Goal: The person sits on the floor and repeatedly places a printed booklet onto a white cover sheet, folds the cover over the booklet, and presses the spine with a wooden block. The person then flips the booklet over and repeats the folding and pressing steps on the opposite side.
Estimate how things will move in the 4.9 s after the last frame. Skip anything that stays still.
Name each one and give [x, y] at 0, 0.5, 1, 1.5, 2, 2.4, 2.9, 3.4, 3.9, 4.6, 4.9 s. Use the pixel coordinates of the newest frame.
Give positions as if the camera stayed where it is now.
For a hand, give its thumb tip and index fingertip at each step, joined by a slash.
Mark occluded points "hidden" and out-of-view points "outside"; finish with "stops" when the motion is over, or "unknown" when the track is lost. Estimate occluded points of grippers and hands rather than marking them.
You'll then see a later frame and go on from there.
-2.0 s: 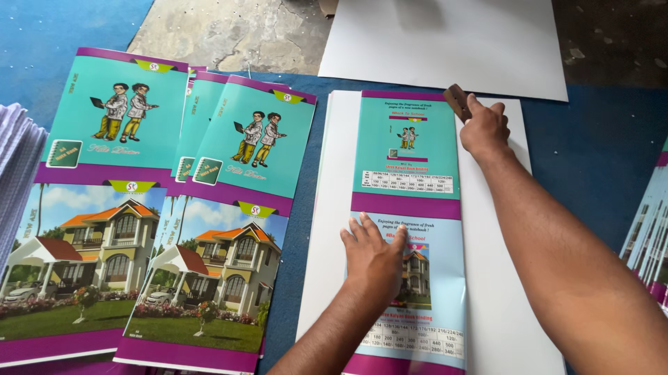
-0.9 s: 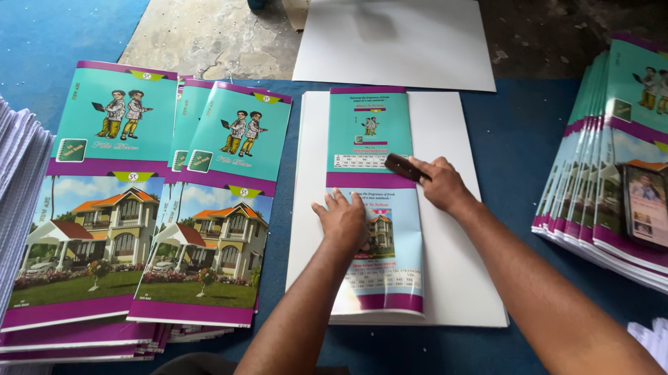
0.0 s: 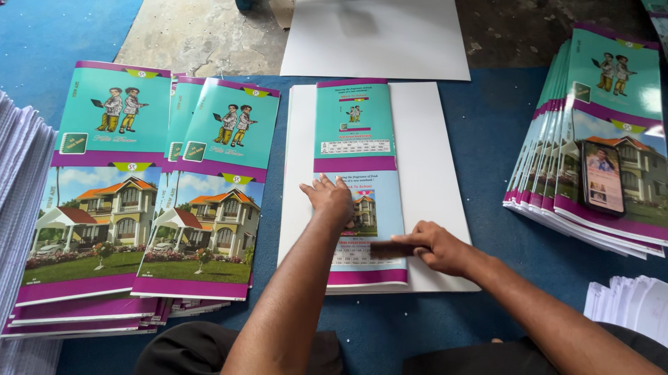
brown wooden block: [392, 250] [400, 274] [469, 233] [491, 231] hidden hidden hidden hidden hidden hidden hidden
printed notebook cover with white inside: [358, 177] [358, 174] [356, 174] [338, 171] [329, 162] [301, 120] [225, 157] [214, 165] [217, 172] stops
printed notebook cover with white inside: hidden hidden hidden hidden [377, 184] [377, 184] [377, 184] [366, 182] [365, 175] [374, 179] [388, 178]
left hand: [348, 228]/[337, 175] [363, 216]/[357, 196] [405, 221]/[381, 184] [385, 215]/[381, 186] [359, 199]/[360, 194] [286, 162]/[292, 159] [198, 169]/[204, 142] [178, 189]/[173, 171] [181, 204]/[162, 188] [299, 205]/[288, 190] [313, 207]/[302, 188]
right hand: [418, 253]/[392, 239] [425, 270]/[396, 264] [472, 241]/[468, 228] [484, 228]/[494, 217] [433, 226]/[476, 199] [436, 226]/[474, 204] [435, 227]/[476, 206] [451, 211]/[455, 203] [458, 204]/[461, 195] [456, 206]/[458, 196] [470, 198]/[481, 177]

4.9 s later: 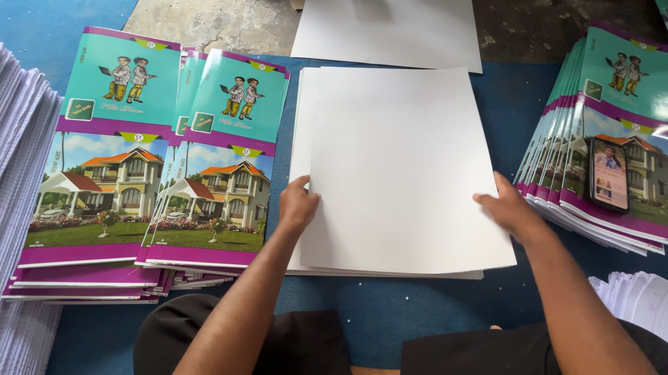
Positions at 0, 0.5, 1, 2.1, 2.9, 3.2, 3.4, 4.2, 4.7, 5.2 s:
printed notebook cover with white inside: [400, 169] [412, 167] [404, 165] [369, 155] stops
left hand: [317, 195]/[306, 176] [341, 200]/[329, 180] [335, 200]/[341, 176] [344, 183]/[341, 189] [334, 189]/[331, 183] [333, 188]/[330, 182] [333, 188]/[330, 183] [343, 187]/[347, 186] [358, 213]/[354, 183] [365, 209]/[361, 172]
right hand: [474, 195]/[486, 176] [477, 168]/[475, 151] [412, 189]/[414, 161] [375, 167]/[396, 135] [370, 179]/[390, 145] [369, 179]/[389, 147] [368, 180]/[389, 148] [377, 169]/[386, 149] [379, 179]/[387, 156] [379, 180]/[386, 157]

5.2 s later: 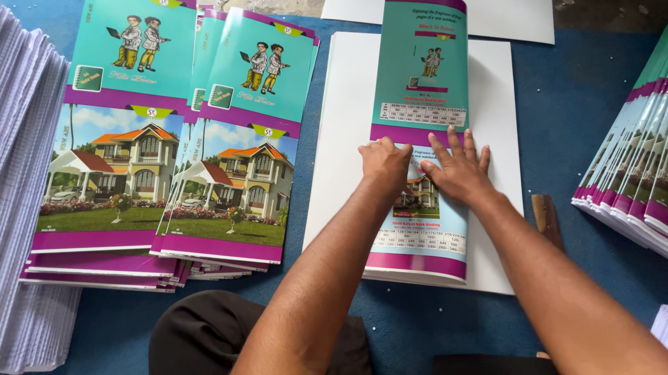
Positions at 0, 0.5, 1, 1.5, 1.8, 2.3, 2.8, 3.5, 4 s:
brown wooden block: [547, 223] [547, 223] [556, 234] [537, 173] [475, 175] [473, 138] [468, 73] [462, 25] [458, 26]
left hand: [406, 197]/[403, 153] [402, 176]/[407, 148] [402, 184]/[409, 149] [400, 187]/[407, 150] [402, 189]/[408, 152] [403, 187]/[405, 154] [404, 169]/[404, 150] [397, 179]/[400, 147] [394, 185]/[399, 147]
right hand: [422, 163]/[432, 136] [497, 172]/[501, 147] [537, 232]/[551, 225] [529, 187]/[532, 179] [471, 183]/[463, 162] [465, 158]/[459, 138] [463, 110]/[461, 89] [464, 65]/[475, 46] [461, 67]/[468, 46]

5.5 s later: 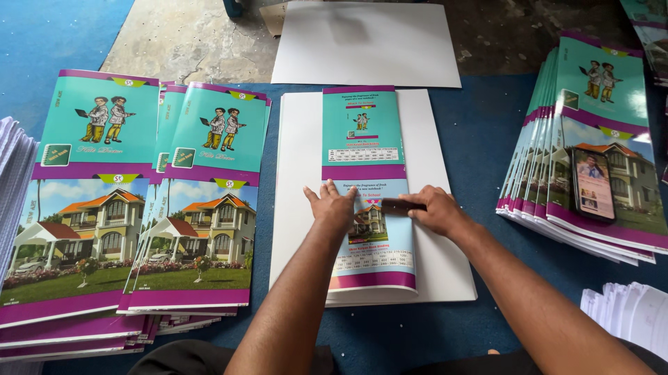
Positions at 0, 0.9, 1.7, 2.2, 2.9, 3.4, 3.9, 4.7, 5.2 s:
brown wooden block: [402, 207] [425, 290] [438, 304] [510, 274] hidden hidden hidden hidden [503, 280]
printed notebook cover with white inside: [365, 186] [370, 189] [369, 188] [360, 188] [339, 181] [314, 149] [250, 164] [202, 191] [209, 190]
printed notebook cover with white inside: hidden hidden hidden hidden [385, 227] [385, 227] [385, 227] [368, 221] [362, 212]
left hand: [349, 233]/[356, 186] [355, 226]/[356, 194] [424, 249]/[391, 208] [410, 253]/[390, 205] [364, 232]/[358, 198] [303, 191]/[295, 159] [213, 190]/[200, 164] [151, 228]/[132, 209] [161, 231]/[146, 218]
right hand: [409, 215]/[400, 198] [432, 279]/[412, 270] [445, 294]/[428, 280] [499, 256]/[497, 240] [452, 238]/[476, 231] [456, 239]/[472, 226] [457, 239]/[470, 224] [454, 233]/[471, 214] [460, 216]/[457, 203]

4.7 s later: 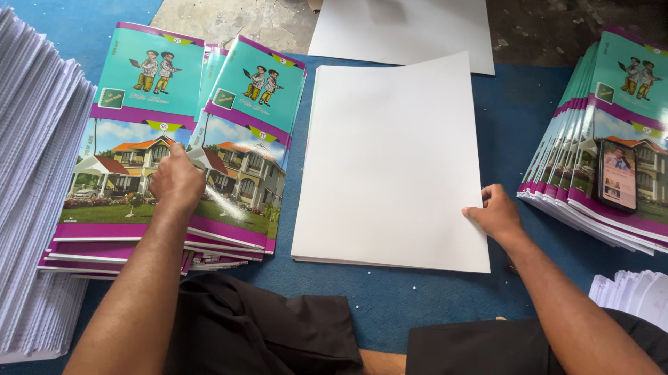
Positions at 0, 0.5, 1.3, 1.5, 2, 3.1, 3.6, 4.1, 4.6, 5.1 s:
printed notebook cover with white inside: [394, 164] [390, 155] [405, 160] [415, 161] [424, 153] [391, 137] [377, 133] [378, 140] [376, 144] [375, 145]
left hand: [193, 169]/[177, 151] [199, 176]/[186, 163] [319, 186]/[311, 173] [327, 192]/[319, 176] [347, 192]/[341, 177] [364, 171]/[360, 182] [355, 174]/[352, 180] [354, 183]/[335, 173] [344, 186]/[338, 179] [340, 187]/[335, 180]
right hand: [464, 210]/[483, 195] [471, 194]/[470, 184] [481, 197]/[483, 180] [489, 185]/[493, 169] [483, 160]/[477, 150] [377, 193]/[375, 169] [386, 160]/[399, 131] [386, 167]/[400, 138] [381, 172]/[396, 143] [381, 172]/[397, 145]

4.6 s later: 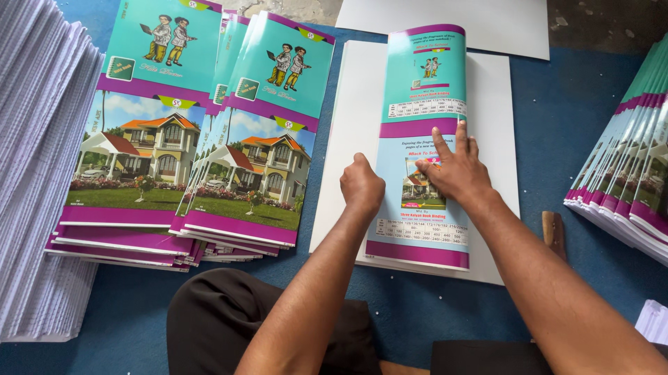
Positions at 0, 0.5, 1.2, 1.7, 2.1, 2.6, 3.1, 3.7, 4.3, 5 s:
brown wooden block: [554, 236] [554, 236] [554, 236] [554, 236] [554, 236] [554, 236] [554, 236] [552, 241] [550, 245] [505, 185]
left hand: [371, 178]/[364, 168] [366, 178]/[362, 170] [365, 179]/[361, 171] [366, 180]/[362, 171] [374, 176]/[379, 168] [394, 194]/[391, 173] [402, 179]/[408, 161] [406, 211]/[405, 156] stops
right hand: [415, 163]/[434, 130] [415, 163]/[434, 131] [414, 165]/[433, 134] [415, 165]/[434, 134] [415, 165]/[433, 136] [421, 161]/[439, 125] [416, 164]/[433, 130] [444, 159]/[452, 136] [544, 228]/[559, 227] [512, 190]/[499, 167]

